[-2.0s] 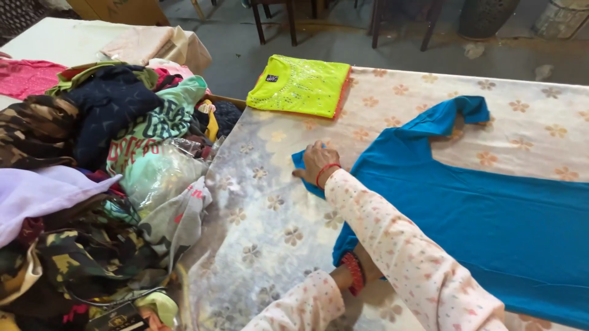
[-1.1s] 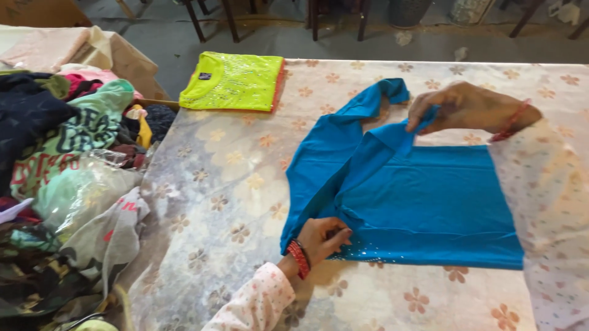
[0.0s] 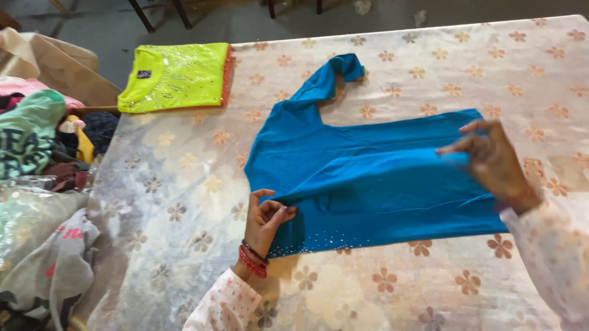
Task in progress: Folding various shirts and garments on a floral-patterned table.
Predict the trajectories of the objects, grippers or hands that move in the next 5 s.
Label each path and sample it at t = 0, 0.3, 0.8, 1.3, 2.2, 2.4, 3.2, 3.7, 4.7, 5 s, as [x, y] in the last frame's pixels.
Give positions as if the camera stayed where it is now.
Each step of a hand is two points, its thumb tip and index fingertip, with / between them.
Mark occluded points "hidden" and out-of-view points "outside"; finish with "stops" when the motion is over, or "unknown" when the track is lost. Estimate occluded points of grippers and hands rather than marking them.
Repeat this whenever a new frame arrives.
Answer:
blue long-sleeved shirt: [368, 179] [375, 181] [373, 179] [378, 174] [380, 177] [383, 180] [379, 181] [380, 179] [376, 194] [381, 194]
left hand: [284, 208]/[275, 194] [290, 218]/[291, 211] [288, 239]/[296, 234] [352, 214]/[364, 193] [275, 205]/[265, 174] [355, 240]/[352, 201] [267, 143]/[257, 133] [278, 133]/[267, 126] [258, 169]/[263, 149] [256, 170]/[264, 162]
right hand: [455, 164]/[465, 133] [464, 207]/[453, 193] [478, 218]/[457, 210] [439, 206]/[425, 188] [447, 194]/[459, 161] [383, 231]/[379, 195] [461, 145]/[459, 122] [453, 125]/[451, 115] [471, 168]/[470, 160] [484, 171]/[482, 164]

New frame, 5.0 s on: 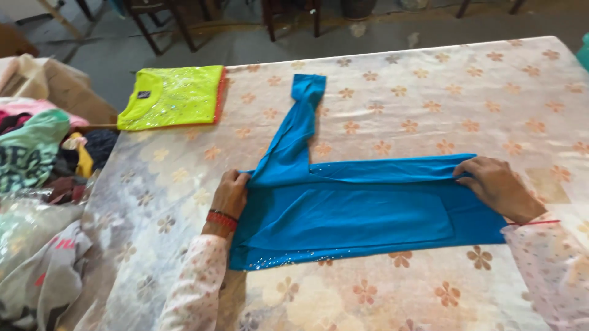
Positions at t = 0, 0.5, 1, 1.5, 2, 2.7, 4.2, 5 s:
blue long-sleeved shirt: [364, 206] [360, 210] [359, 208] [358, 189] [355, 205] [347, 210] [368, 200] [363, 197]
left hand: [242, 186]/[250, 177] [240, 175]/[241, 170] [240, 171]/[244, 170] [239, 166]/[244, 165] [256, 165]/[256, 159] [244, 172]/[238, 153] [263, 182]/[259, 158] [264, 179]/[269, 179]
right hand: [462, 180]/[459, 173] [426, 152]/[412, 145] [307, 103]/[291, 98] [313, 244]/[287, 230] [387, 180]/[387, 153] [443, 146]/[454, 126] [304, 301]/[294, 260] outside/[366, 327]

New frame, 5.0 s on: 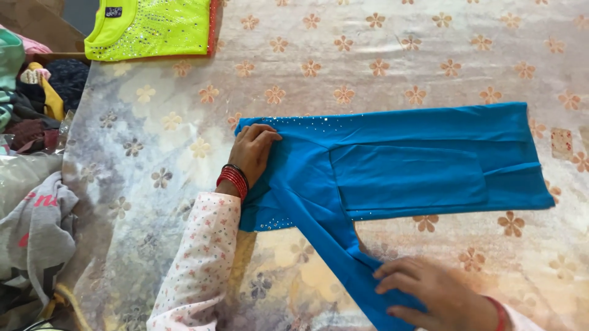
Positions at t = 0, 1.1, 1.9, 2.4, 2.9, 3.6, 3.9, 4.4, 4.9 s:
left hand: [272, 138]/[278, 137] [262, 146]/[274, 152] [272, 154]/[275, 152] [267, 133]/[264, 135] [283, 139]/[288, 131] [329, 190]/[322, 177] [327, 186]/[327, 181] [329, 188]/[329, 182] [333, 167]/[330, 158]
right hand: [391, 320]/[385, 302] [426, 210]/[426, 204] [462, 105]/[457, 108] [464, 115]/[464, 115] [442, 124]/[454, 103] [308, 133]/[305, 126] [295, 138]/[296, 133] [289, 130]/[292, 126] [326, 140]/[323, 136]

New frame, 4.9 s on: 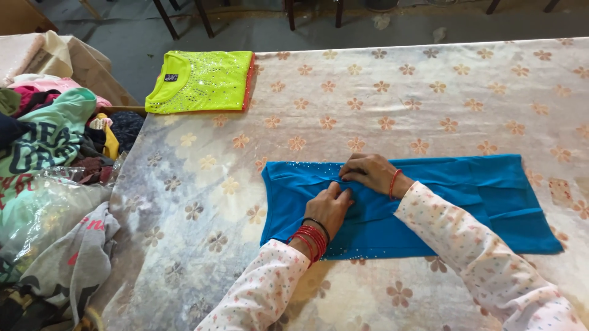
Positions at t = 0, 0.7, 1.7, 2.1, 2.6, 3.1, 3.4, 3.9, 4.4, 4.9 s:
left hand: [351, 202]/[349, 194] [349, 203]/[348, 200] [350, 202]/[348, 200] [350, 202]/[348, 199] [345, 204]/[349, 199] [352, 203]/[344, 182] [357, 209]/[335, 169] [360, 213]/[330, 166] [359, 214]/[336, 177] [338, 215]/[309, 167]
right hand: [346, 177]/[343, 174] [344, 177]/[343, 174] [345, 182]/[344, 179] [338, 184]/[340, 177] [341, 176]/[345, 169] [340, 165]/[342, 161] [360, 179]/[362, 174] [359, 171]/[362, 166] [370, 175]/[369, 167] [413, 194]/[415, 162]

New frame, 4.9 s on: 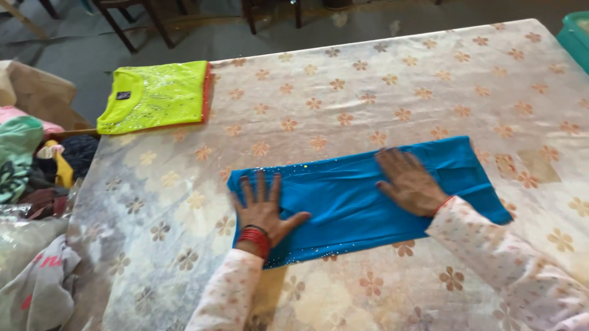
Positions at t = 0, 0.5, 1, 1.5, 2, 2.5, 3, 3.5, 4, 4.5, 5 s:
blue long-sleeved shirt: [361, 200] [368, 203] [370, 203] [370, 204] [370, 205] [362, 205] [359, 204] [354, 208] [361, 204] [375, 203] [366, 203]
left hand: [309, 219]/[276, 176] [339, 203]/[338, 195] [367, 194]/[363, 191] [368, 201]/[365, 198] [389, 202]/[386, 184] [413, 199]/[417, 194] [417, 210]/[426, 202] [436, 195]/[438, 189] [441, 201]/[445, 195] [374, 218]/[366, 209] [351, 213]/[347, 210]
right hand: [378, 189]/[376, 159] [376, 169]/[374, 163] [360, 170]/[361, 166] [356, 164]/[360, 159] [378, 166]/[376, 159] [399, 161]/[396, 160] [397, 152]/[388, 149] [423, 158]/[418, 150] [420, 156]/[423, 151] [354, 169]/[352, 166] [335, 178]/[335, 172]

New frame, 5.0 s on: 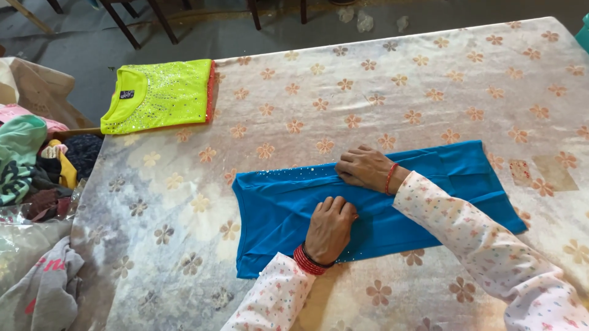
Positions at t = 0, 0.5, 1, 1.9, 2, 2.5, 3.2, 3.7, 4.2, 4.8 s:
left hand: [357, 215]/[352, 212] [356, 218]/[352, 218] [316, 217]/[308, 205] [319, 221]/[293, 196] [319, 220]/[293, 195] [320, 219]/[295, 192] [319, 219]/[297, 194] [318, 219]/[298, 194] [317, 219]/[301, 192] [321, 223]/[298, 190]
right hand: [340, 178]/[340, 171] [339, 171]/[342, 166] [311, 183]/[311, 180] [298, 181]/[299, 177] [295, 181]/[298, 177] [291, 184]/[294, 177] [271, 187]/[273, 183] [258, 191]/[260, 186] [251, 197]/[254, 193] [329, 220]/[316, 193]

